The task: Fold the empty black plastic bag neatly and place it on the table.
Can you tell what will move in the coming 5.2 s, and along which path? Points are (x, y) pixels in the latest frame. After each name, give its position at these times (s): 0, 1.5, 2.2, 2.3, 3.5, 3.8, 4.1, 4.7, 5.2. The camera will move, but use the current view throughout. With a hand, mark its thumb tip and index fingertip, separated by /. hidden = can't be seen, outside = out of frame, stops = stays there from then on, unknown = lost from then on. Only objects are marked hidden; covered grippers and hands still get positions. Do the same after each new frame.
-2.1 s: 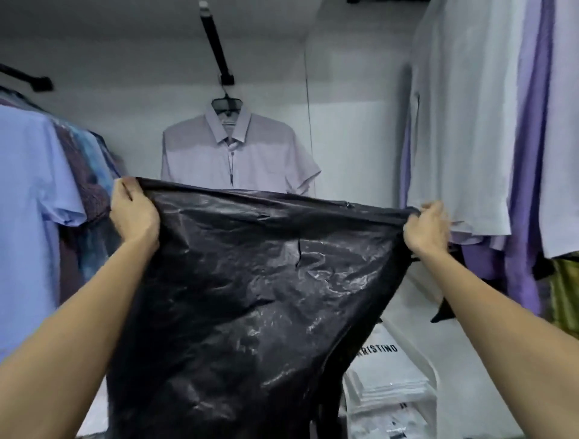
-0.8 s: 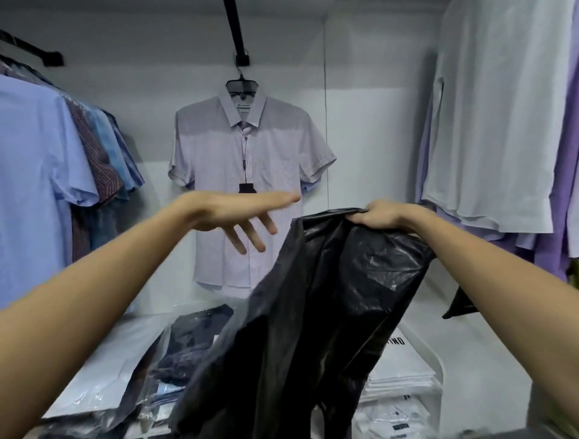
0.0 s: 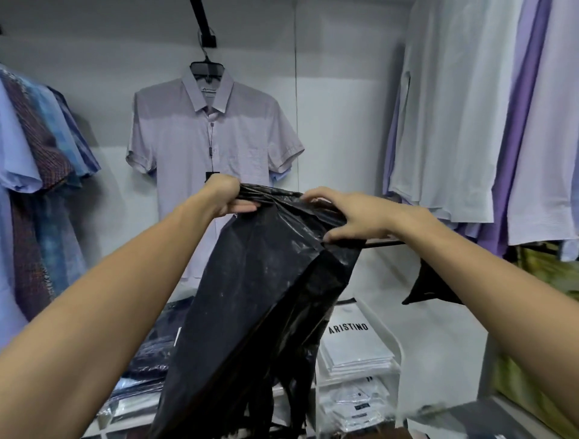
black plastic bag: (258, 308) (273, 264) (284, 269) (281, 269) (274, 319) (280, 334) (274, 320) (265, 325) outside
left hand: (232, 189)/(245, 191) (234, 126)/(240, 145) (223, 209)/(226, 209) (221, 207)/(230, 212) (232, 235)/(226, 203) (231, 278)/(244, 239) (208, 243)/(214, 242) (205, 238)/(206, 223) (217, 356)/(204, 334)
right hand: (327, 237)/(305, 202) (321, 193)/(316, 194) (350, 162)/(351, 175) (349, 164)/(353, 176) (312, 229)/(337, 202) (317, 265)/(309, 241) (316, 262)/(318, 238) (306, 261)/(305, 250) (311, 353)/(308, 356)

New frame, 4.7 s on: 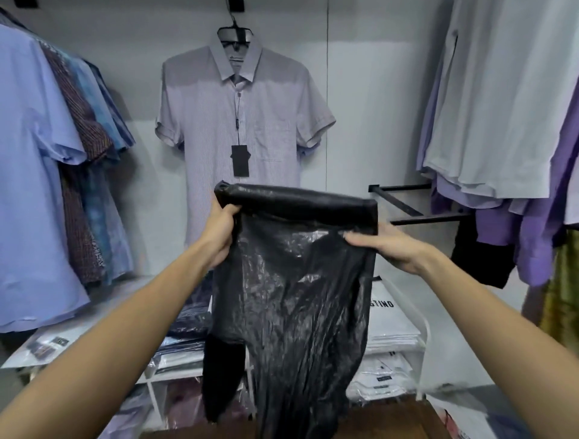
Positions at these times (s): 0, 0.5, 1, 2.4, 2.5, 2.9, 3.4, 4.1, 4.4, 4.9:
black plastic bag: (299, 294) (302, 399) outside outside outside outside (292, 356) outside outside outside
left hand: (240, 209)/(240, 193) (250, 321)/(237, 301) outside/(276, 420) outside outside outside/(262, 419) (255, 406)/(257, 372) outside outside outside/(287, 429)
right hand: (343, 233)/(340, 223) (340, 323)/(337, 326) (320, 433)/(359, 416) outside outside outside/(327, 410) (348, 412)/(330, 370) outside outside outside/(295, 435)

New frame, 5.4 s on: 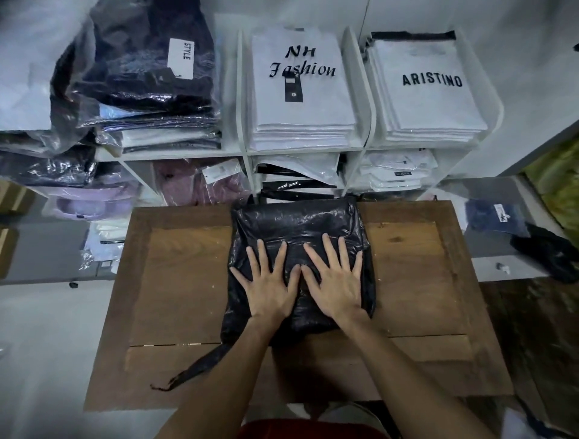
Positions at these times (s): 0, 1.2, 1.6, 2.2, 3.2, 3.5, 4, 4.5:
black plastic bag: (299, 269) (305, 280) (311, 286) (305, 184) (314, 276) (302, 298) stops
left hand: (296, 268)/(282, 244) (275, 239)/(248, 243) (259, 284)/(271, 252) (237, 227)/(239, 208) (302, 323)/(311, 242) (349, 282)/(335, 270) (325, 326)/(314, 294) (328, 332)/(337, 269)
right hand: (305, 268)/(308, 244) (338, 261)/(366, 244) (363, 311)/(350, 269) (379, 230)/(372, 194) (351, 308)/(352, 284) (367, 319)/(346, 304) (379, 260)/(393, 246) (386, 232)/(386, 229)

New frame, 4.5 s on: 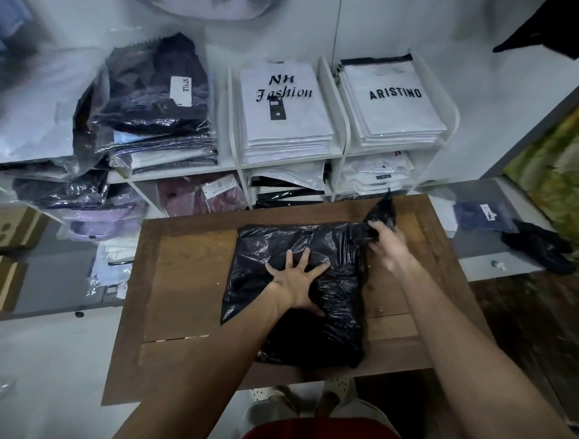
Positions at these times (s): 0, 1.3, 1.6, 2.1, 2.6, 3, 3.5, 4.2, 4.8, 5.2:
black plastic bag: (297, 290) (294, 291) (294, 291) (293, 293) (285, 258) (284, 250) (285, 253) (289, 254) stops
left hand: (324, 316)/(327, 261) (323, 314)/(321, 258) (326, 309)/(321, 247) (304, 276)/(310, 253) (234, 223)/(261, 246) (239, 241)/(239, 242) (267, 252)/(273, 229) (264, 244)/(254, 227) (300, 265)/(292, 246) (304, 261)/(294, 237)
right hand: (367, 223)/(369, 222) (329, 243)/(327, 231) (329, 243)/(314, 241) (350, 311)/(315, 283) (329, 256)/(326, 259) (333, 230)/(338, 257) (307, 253)/(295, 236) (313, 237)/(326, 222) (324, 238)/(351, 235) (315, 252)/(316, 244)

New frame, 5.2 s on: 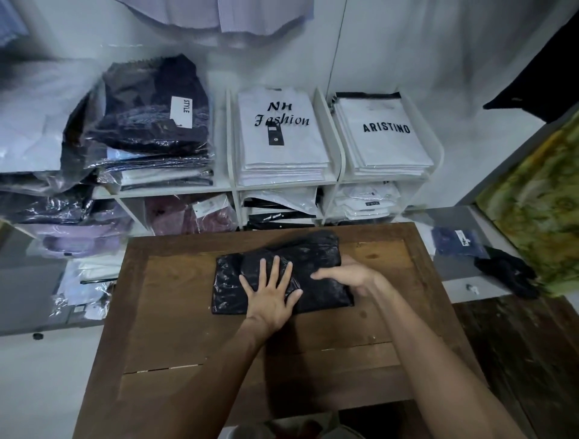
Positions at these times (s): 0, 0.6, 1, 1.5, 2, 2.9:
black plastic bag: (285, 276) (259, 283) (250, 282) (241, 284) stops
left hand: (299, 287)/(288, 262) (257, 279)/(260, 267) (199, 248)/(236, 260) (224, 256)/(215, 247) (233, 273)/(230, 259) (235, 268)/(226, 256)
right hand: (312, 280)/(312, 271) (257, 248)/(258, 254) (221, 273)/(233, 259) (235, 285)/(235, 265) (238, 275)/(245, 257) (245, 269)/(249, 253)

